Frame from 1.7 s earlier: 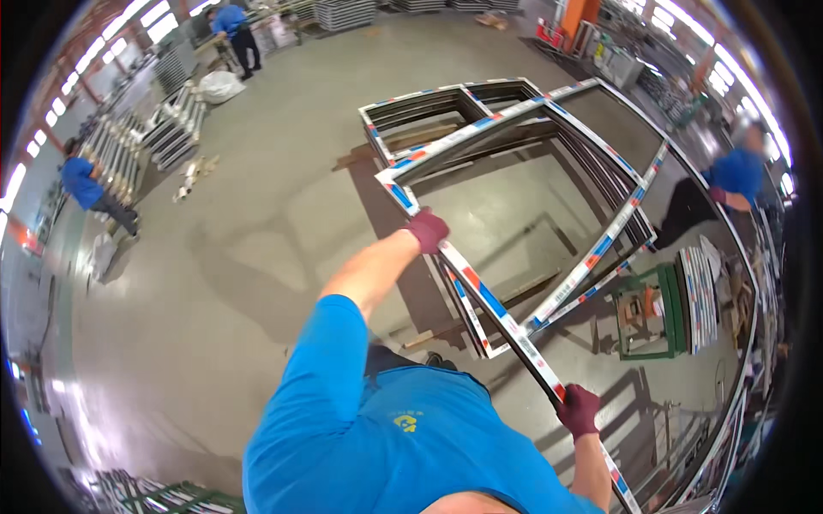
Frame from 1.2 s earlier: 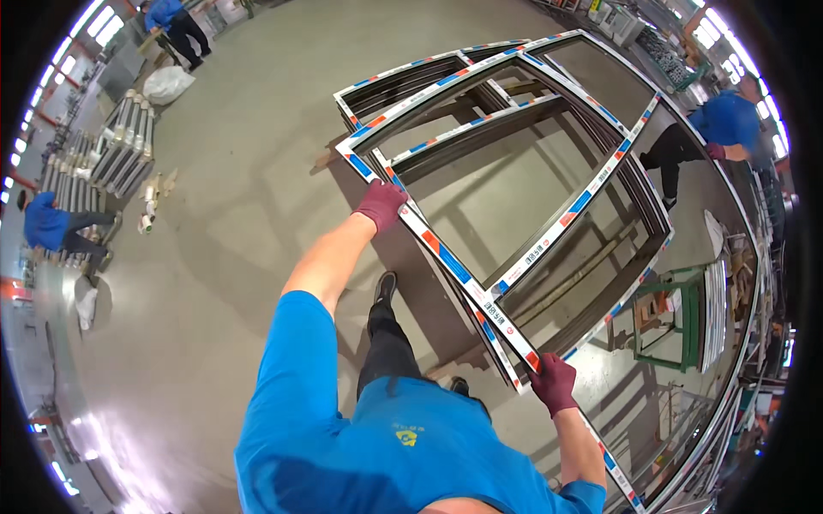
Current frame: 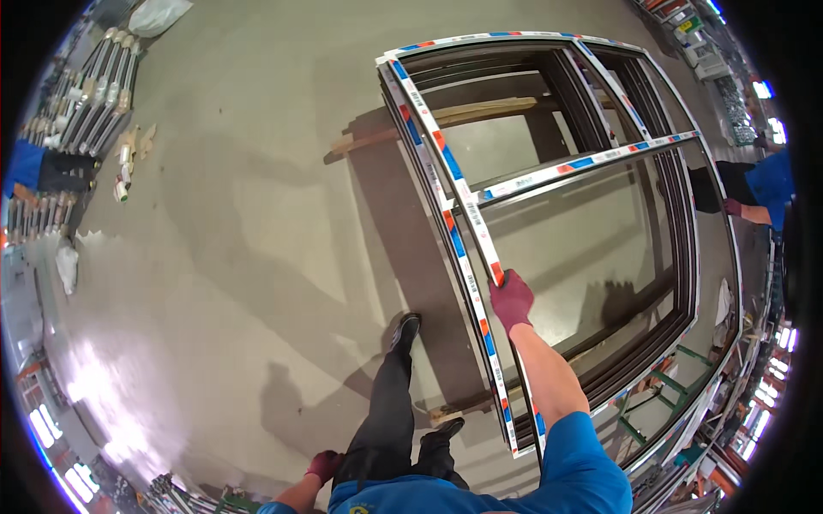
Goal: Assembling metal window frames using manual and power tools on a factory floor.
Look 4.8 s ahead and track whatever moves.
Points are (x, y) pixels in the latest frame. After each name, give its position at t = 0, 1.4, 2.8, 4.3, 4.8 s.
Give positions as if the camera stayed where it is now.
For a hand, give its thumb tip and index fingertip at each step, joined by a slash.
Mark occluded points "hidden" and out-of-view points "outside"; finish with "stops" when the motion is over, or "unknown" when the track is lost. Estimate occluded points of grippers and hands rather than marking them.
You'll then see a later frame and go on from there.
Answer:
window frame with crossbars: (585, 225) (564, 249) (598, 376) (619, 481) (619, 481)
left hand: (343, 456)/(339, 458) (341, 435)/(335, 432) (508, 424)/(527, 417) (499, 488)/(501, 476) outside
right hand: (490, 281)/(502, 284) (458, 293)/(470, 277) (423, 508)/(419, 505) outside outside

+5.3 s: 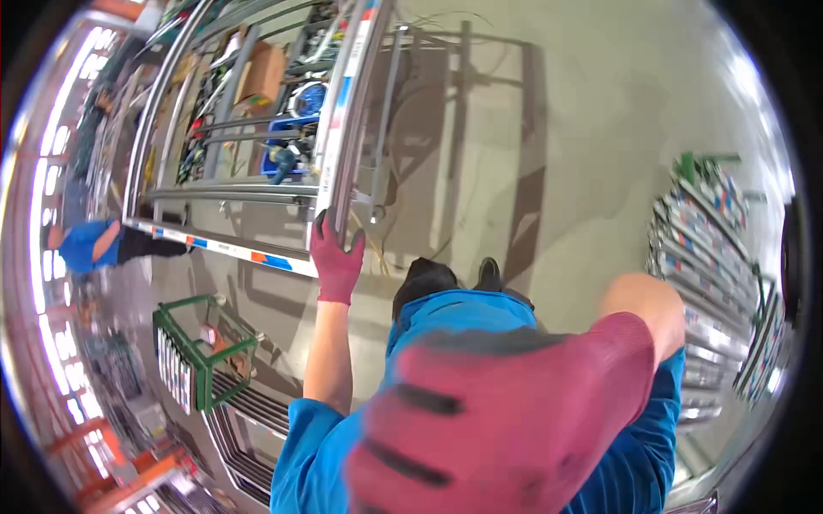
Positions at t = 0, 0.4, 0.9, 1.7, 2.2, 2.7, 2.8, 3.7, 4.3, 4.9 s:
open rectangular window frame: (244, 116) (266, 130) (304, 103) (303, 112) stops
white spacer bar: hidden (325, 29) (325, 29) (303, 42) (343, 101) (347, 137) (345, 135) (342, 111) (341, 121) (331, 142)
wooden-handled hammer: hidden hidden (293, 89) (293, 89) (293, 89) (293, 89) (293, 89) (295, 103) (291, 105) (289, 40)
small metal connector block: hidden hidden hidden hidden hidden hidden hidden (281, 109) (281, 109) (324, 74)
left hand: (360, 234)/(331, 209) (351, 202)/(335, 189) (361, 214)/(341, 205) (345, 45)/(314, 51) (352, 71)/(347, 83) (331, 197)/(326, 200) (329, 196)/(324, 200) (346, 94)/(332, 104) (347, 93)/(334, 107) (307, 60)/(298, 76)
right hand: (468, 491)/(434, 456) (421, 56)/(419, 46) (331, 26)/(330, 25) (334, 10)/(329, 9) (354, 47)/(348, 57) (350, 49)/(343, 58) (351, 40)/(343, 48) (299, 109)/(304, 113) (300, 116)/(294, 117) (304, 42)/(298, 56)

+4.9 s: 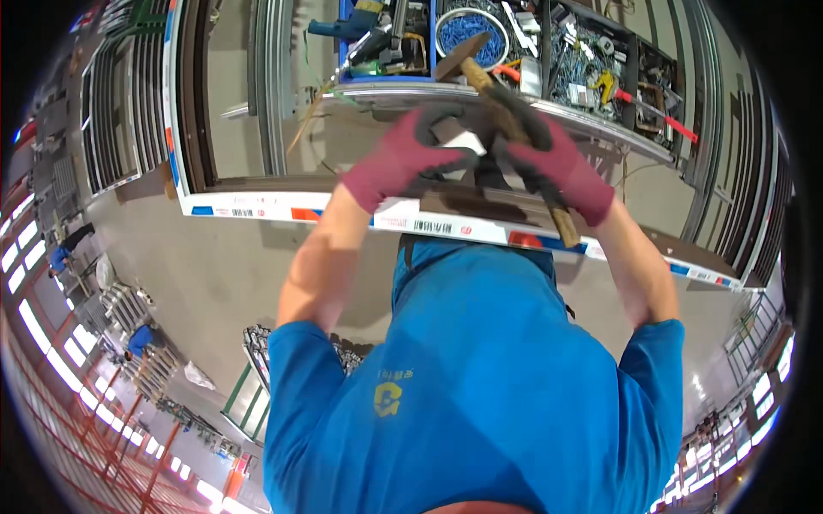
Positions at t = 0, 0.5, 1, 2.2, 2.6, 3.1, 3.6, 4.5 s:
wooden-handled hammer: (514, 135) (466, 314) (555, 269) (478, 173) (475, 174) (493, 133) (494, 168) (482, 165)
small metal connector block: (465, 141) (373, 148) (436, 182) (430, 202) stops
left hand: (460, 155)/(453, 110) (367, 162)/(361, 133) (432, 198)/(436, 177) (422, 216)/(430, 182) (422, 216)/(432, 182) (422, 219)/(430, 186) stops
right hand: (510, 153)/(496, 116) (465, 257)/(455, 278) (562, 225)/(551, 222) (510, 188)/(505, 165) (507, 191)/(503, 169) (512, 175)/(508, 155) (518, 209)/(516, 188) (503, 179)/(509, 172)

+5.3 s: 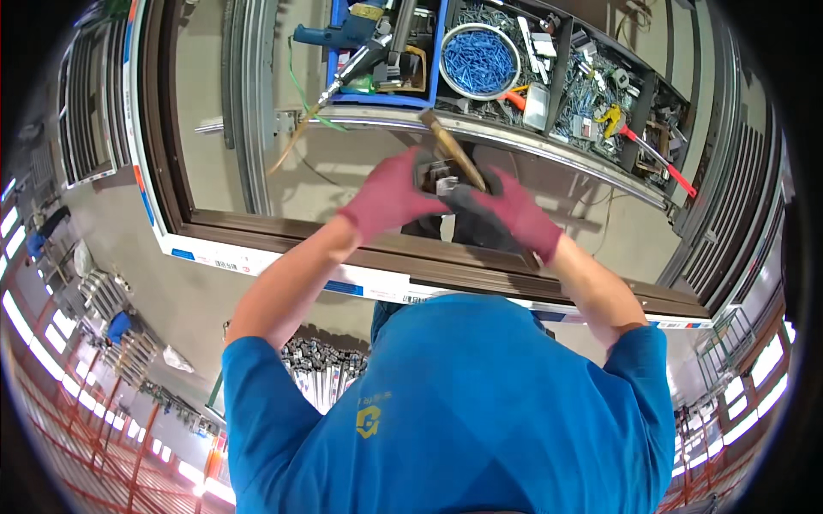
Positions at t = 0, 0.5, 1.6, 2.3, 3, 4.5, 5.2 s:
white spacer bar: (337, 272) (337, 272) (337, 272) (333, 271) (336, 279) (341, 285) (338, 290)
wooden-handled hammer: (469, 173) (489, 64) (510, 70) stops
blue electric drill: (350, 28) (358, 20) (563, 201) (495, 232) (457, 199) (425, 211) (427, 179)
left hand: (448, 209)/(435, 161) (345, 41)/(334, 18) (435, 273)/(396, 220) (259, 243)/(265, 246) (255, 247)/(260, 247) stops
right hand: (464, 192)/(473, 181) (488, 86)/(502, 80) (623, 259)/(574, 178) (552, 199)/(505, 174) (519, 169)/(469, 145) (485, 208)/(446, 179) (492, 164)/(461, 154)

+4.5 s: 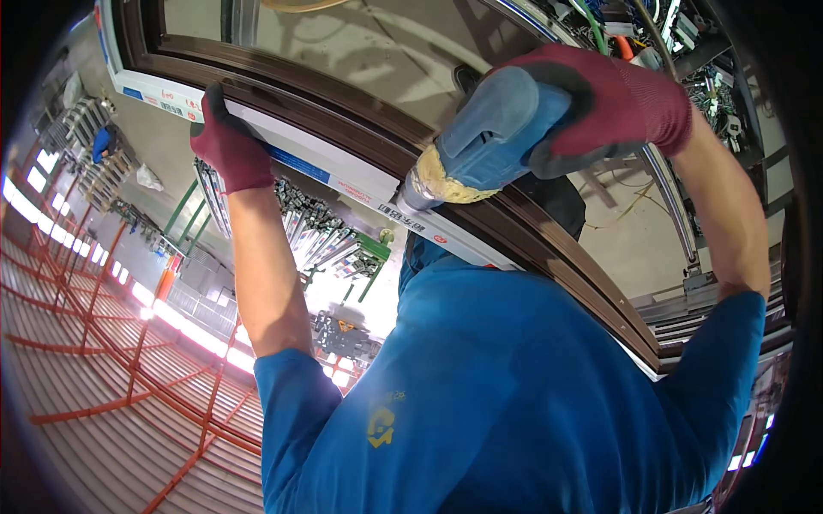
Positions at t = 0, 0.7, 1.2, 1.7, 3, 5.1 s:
blue electric drill: (489, 139) (530, 98) (527, 94) (510, 98) (531, 76) hidden
left hand: (214, 86)/(224, 82) (208, 89)/(224, 84) (209, 87)/(224, 82) (209, 89)/(224, 82) (219, 93)/(225, 85) (406, 258)/(411, 259)
right hand: (556, 154)/(515, 78) (603, 110)/(554, 61) (593, 104)/(558, 62) (572, 116)/(544, 74) (597, 73)/(559, 22) (510, 100)/(554, 76)

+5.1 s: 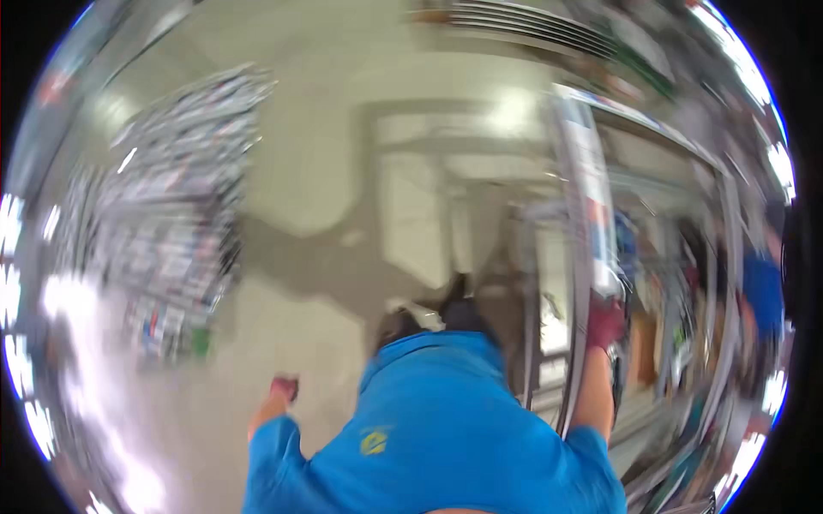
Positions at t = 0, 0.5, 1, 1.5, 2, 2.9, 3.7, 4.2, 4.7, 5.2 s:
long aluminium profile bar: hidden hidden (194, 180) (192, 171) (149, 142) (144, 108) (194, 137) (239, 150) (252, 146) (328, 261)
left hand: (299, 382)/(298, 387) (347, 376)/(352, 379) (374, 392)/(373, 391) (352, 354)/(357, 358) (205, 246)/(209, 246) (205, 134)/(207, 141) (281, 133)/(279, 149) (399, 119)/(376, 156) (436, 130)/(397, 156) (399, 217)/(440, 240)
right hand: (594, 302)/(608, 303) (359, 211)/(362, 201) (226, 184)/(230, 176) (224, 153)/(227, 151) (196, 93)/(200, 92) (171, 81)/(181, 79) (219, 128)/(216, 137) (235, 175)/(246, 186) (230, 153)/(199, 170) (252, 178)/(235, 204)

